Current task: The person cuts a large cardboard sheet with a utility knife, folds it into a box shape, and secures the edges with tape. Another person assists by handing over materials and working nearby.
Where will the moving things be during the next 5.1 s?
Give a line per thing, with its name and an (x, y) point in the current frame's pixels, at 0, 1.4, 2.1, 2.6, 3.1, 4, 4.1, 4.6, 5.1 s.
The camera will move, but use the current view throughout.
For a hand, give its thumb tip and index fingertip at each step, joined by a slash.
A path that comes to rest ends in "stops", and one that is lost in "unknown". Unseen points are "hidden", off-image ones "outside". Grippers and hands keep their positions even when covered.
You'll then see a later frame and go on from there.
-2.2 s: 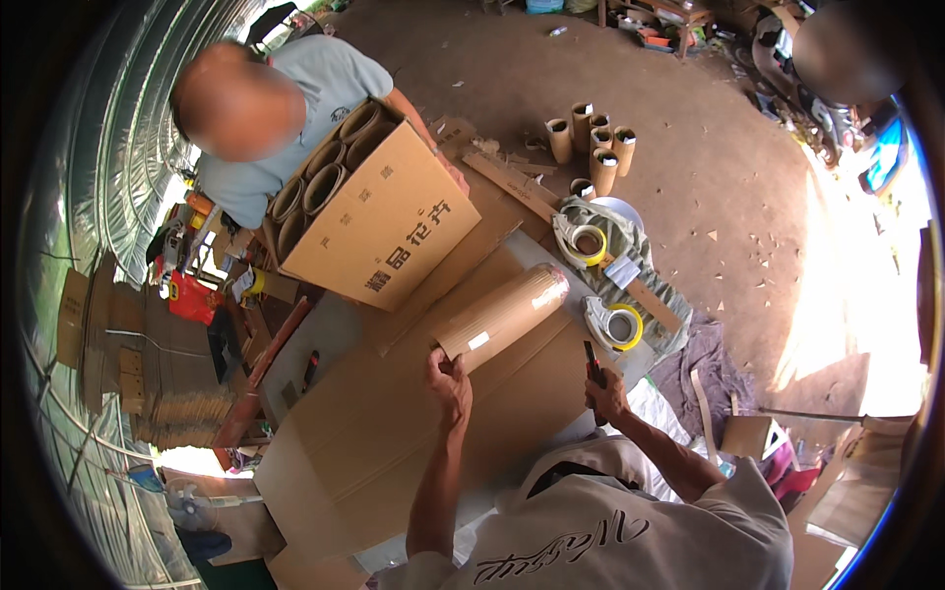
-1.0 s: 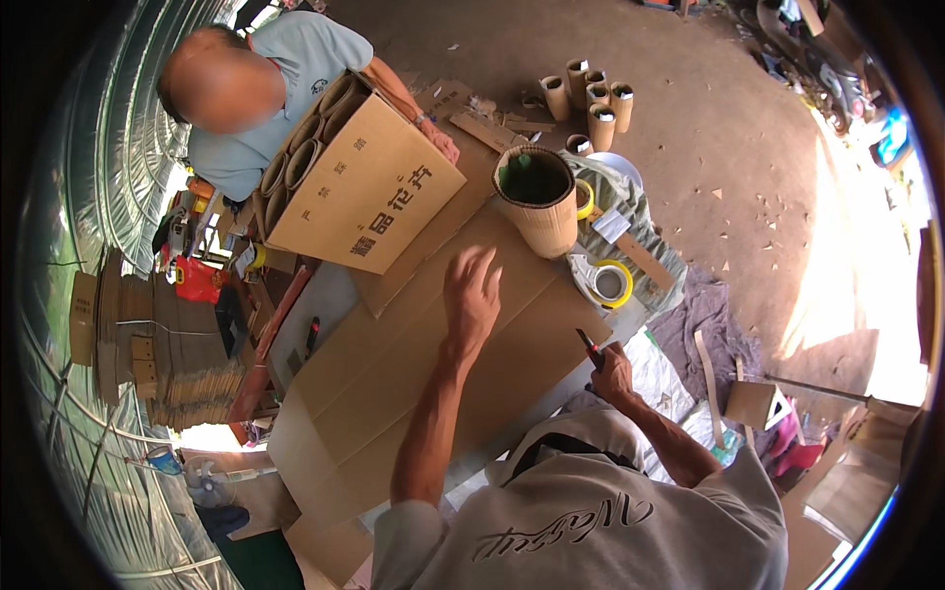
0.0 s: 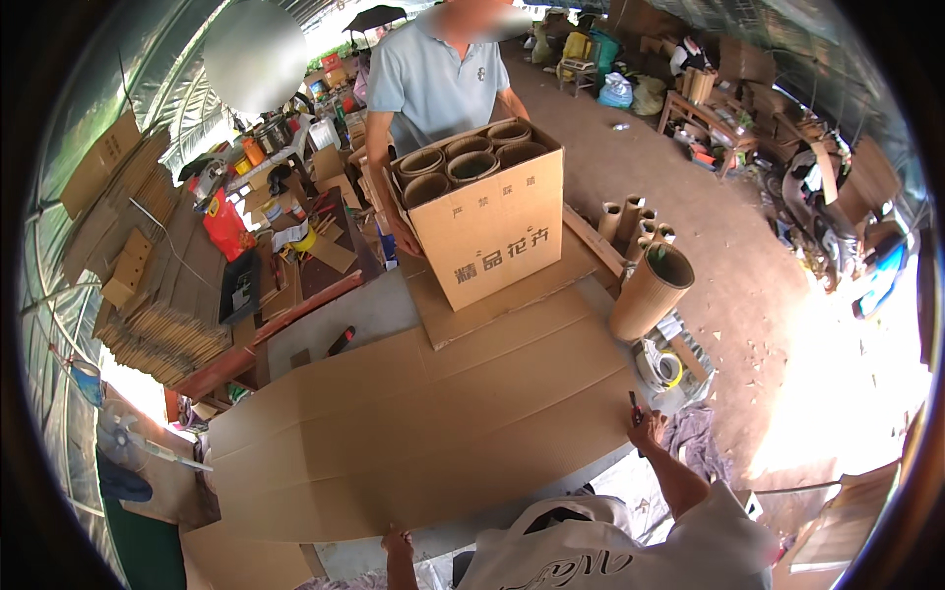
large creased cardboard sheet: (436, 420) (458, 429) (450, 434) (463, 443) (454, 454) (445, 458) (447, 461) (442, 452) (442, 454)
red and black utility knife: (636, 412) (633, 425) (628, 426) (641, 434) (643, 439) (520, 442) (515, 447) (504, 436) (472, 374)
left hand: (395, 521)/(395, 521) (422, 536)/(423, 540) (426, 534)/(425, 533) (432, 547)/(437, 556) (443, 563)/(445, 565) (455, 421)/(451, 405) (460, 404)/(455, 388) (454, 379)/(453, 367) (453, 383)/(451, 368)
right hand: (635, 418)/(641, 421) (633, 435)/(638, 438) (629, 432)/(633, 431) (645, 448)/(648, 438) (646, 455)/(651, 443) (517, 451)/(521, 447) (514, 456)/(517, 449) (505, 446)/(503, 427) (473, 381)/(471, 364)

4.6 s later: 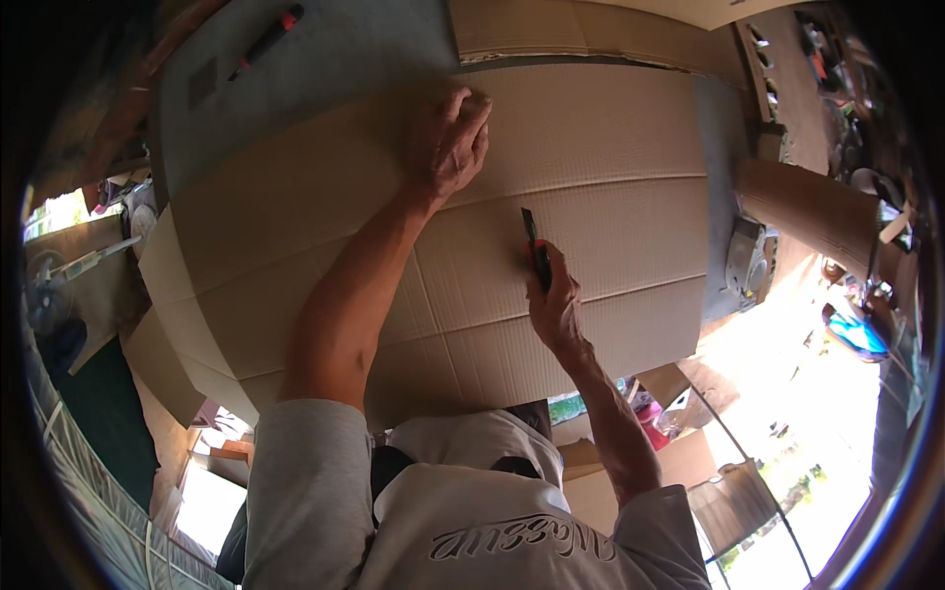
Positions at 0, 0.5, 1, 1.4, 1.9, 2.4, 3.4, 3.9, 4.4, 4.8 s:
red and black utility knife: (539, 258) (519, 130) (516, 105) (512, 101) (510, 99) (515, 102) (520, 122) (526, 147) (532, 181) (535, 202)
left hand: (482, 126)/(489, 105) (477, 132)/(484, 105) (478, 131)/(489, 105) (476, 129)/(487, 104) (484, 134)/(488, 107) (484, 125)/(481, 88) stops
right hand: (535, 273)/(543, 243) (519, 143)/(525, 111) (519, 117)/(520, 81) (513, 109)/(509, 84) (508, 98)/(506, 88) (514, 100)/(511, 90) (521, 128)/(516, 109) (526, 154)/(521, 127) (537, 207)/(531, 160) (545, 241)/(536, 184)

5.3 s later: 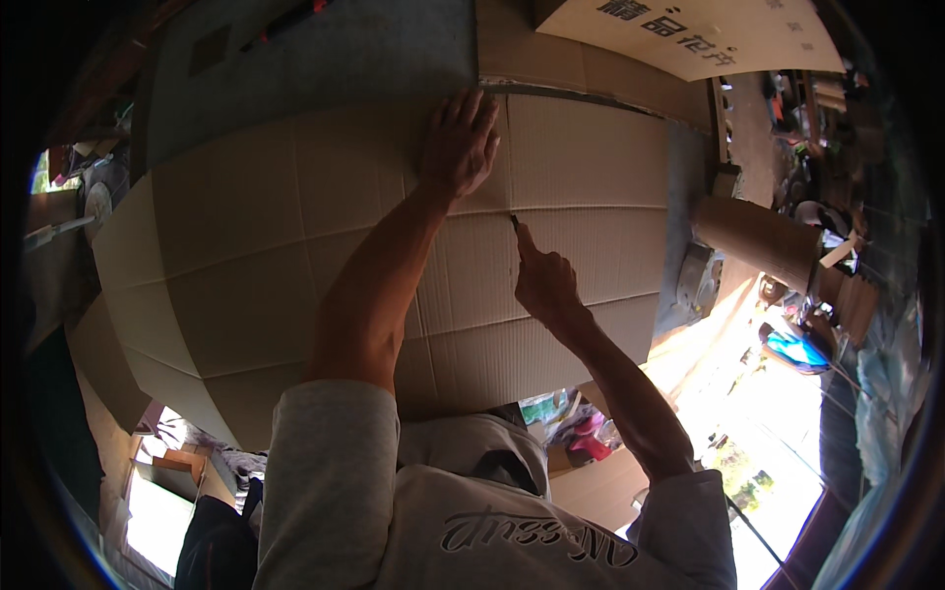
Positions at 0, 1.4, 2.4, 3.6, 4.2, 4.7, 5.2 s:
red and black utility knife: (523, 243) (517, 282) (515, 320) (509, 303) (510, 323) (509, 345) (508, 368)
left hand: (497, 136)/(494, 104) (496, 135)/(495, 104) (497, 134)/(496, 101) (476, 243)/(464, 198) (477, 241)/(465, 199) (478, 237)/(469, 196) (473, 233)/(465, 194)
right hand: (526, 277)/(527, 228) (522, 316)/(524, 266) (522, 358)/(523, 310) (512, 329)/(517, 291) (511, 351)/(517, 310) (511, 373)/(516, 335) (509, 394)/(515, 359)

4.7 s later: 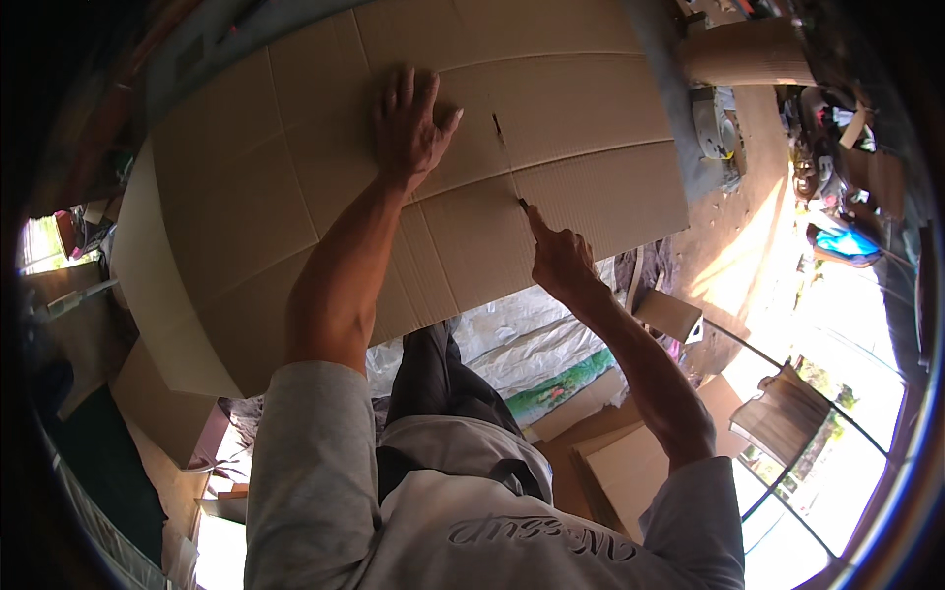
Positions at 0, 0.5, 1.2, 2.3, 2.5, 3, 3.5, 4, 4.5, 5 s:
large creased cardboard sheet: (376, 162) (376, 162) (376, 162) (273, 194) (231, 222) (226, 332) (228, 277) (208, 260) (198, 250) (199, 254)
three-panel cardboard piece: hidden hidden hidden (525, 119) (494, 115) (475, 147) (611, 144) (517, 133) stops
red and black utility knife: (533, 223) (541, 252) (596, 429) (583, 325) (562, 346) (570, 351) (637, 319) (549, 290) (634, 251) (682, 179)
left hand: (460, 111)/(436, 75) (454, 111)/(433, 75) (453, 108)/(430, 74) (428, 377)/(419, 326) (393, 369)/(384, 329) (355, 407)/(348, 380) (355, 363)/(354, 331) (347, 340)/(322, 302) (381, 361)/(331, 315) (422, 318)/(389, 284)
right hand: (545, 255)/(537, 210) (551, 283)/(544, 239) (591, 432)/(595, 436) (560, 301)/(549, 302) (527, 318)/(516, 331) (539, 317)/(530, 320) (611, 296)/(610, 292) (527, 280)/(524, 288) (613, 262)/(622, 257) (752, 119)/(781, 111)

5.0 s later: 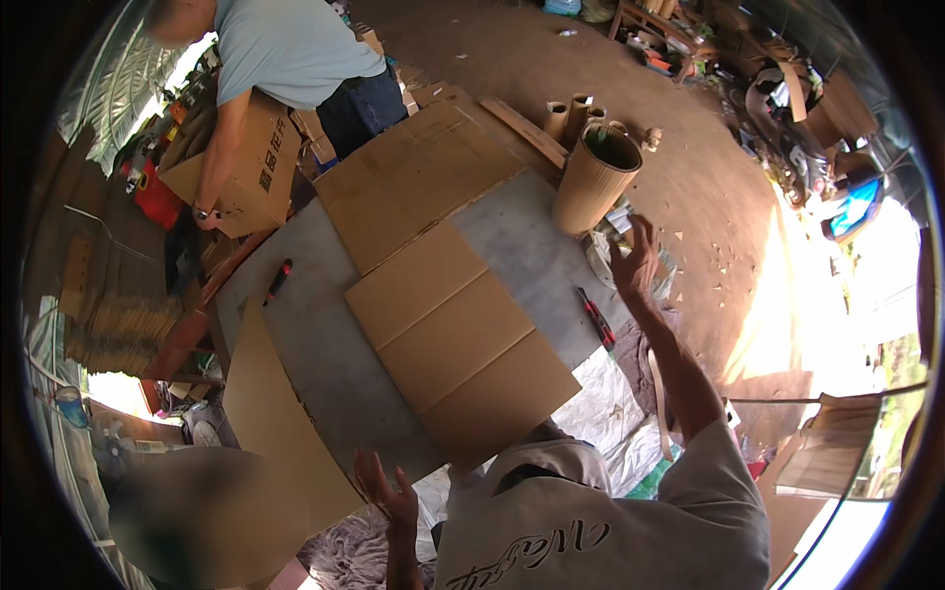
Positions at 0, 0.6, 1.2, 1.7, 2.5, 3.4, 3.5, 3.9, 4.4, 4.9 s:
corrugated cardboard tube with plant: (595, 178) (562, 186) (441, 324) (464, 331) (473, 323) (427, 343) stops
three-panel cardboard piece: (458, 344) (454, 345) (468, 352) (472, 354) (469, 350) (437, 345) (443, 345) (437, 322) (455, 313) (466, 340)
left hand: (399, 470)/(373, 452) (451, 438)/(431, 420) (458, 435)/(437, 426) (471, 454)/(465, 459) (472, 444)/(463, 445) (449, 435)/(427, 426) (439, 411)/(417, 400) (450, 378)/(436, 372) (450, 375)/(439, 373) (440, 354)/(422, 344)
right hand: (611, 244)/(627, 218) (559, 171)/(572, 162) (488, 274)/(488, 276) (513, 294)/(510, 292) (523, 293)/(525, 289) (460, 356)/(424, 320) (461, 352)/(425, 324) (445, 308)/(432, 291) (420, 265)/(401, 238) (439, 326)/(429, 317)

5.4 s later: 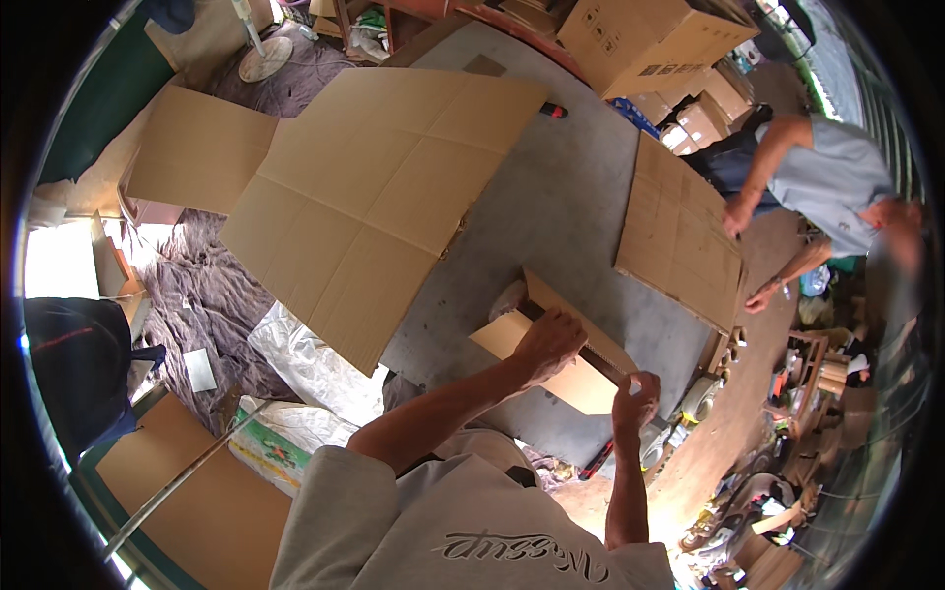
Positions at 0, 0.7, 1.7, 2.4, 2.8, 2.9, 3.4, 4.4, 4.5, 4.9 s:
corrugated cardboard tube with plant: (517, 305) (518, 304) hidden hidden (582, 366) (576, 361) (559, 354) hidden hidden hidden
three-panel cardboard piece: (558, 351) (566, 351) (579, 356) (577, 361) (573, 356) (568, 355) (550, 347) (574, 353) stops
white and yellow tape dispenser: (654, 445) (654, 445) (654, 445) (654, 445) (654, 445) (654, 445) (654, 445) (639, 443) (642, 442) (567, 409)
left hand: (571, 367)/(576, 338) (573, 363)/(580, 330) (557, 354)/(560, 338) (541, 341)/(567, 323) (539, 339)/(564, 320) (536, 337)/(560, 319) (524, 330)/(551, 313) (551, 342)/(570, 325) (551, 342)/(569, 325) (553, 345)/(563, 329)
right hand: (626, 377)/(631, 376) (635, 386)/(638, 384) (617, 389)/(641, 390) (575, 360)/(583, 359) (566, 360)/(571, 354) (562, 358)/(567, 352) (645, 401)/(651, 396) (624, 433)/(629, 442) (625, 434)/(629, 443) (546, 424)/(551, 413)

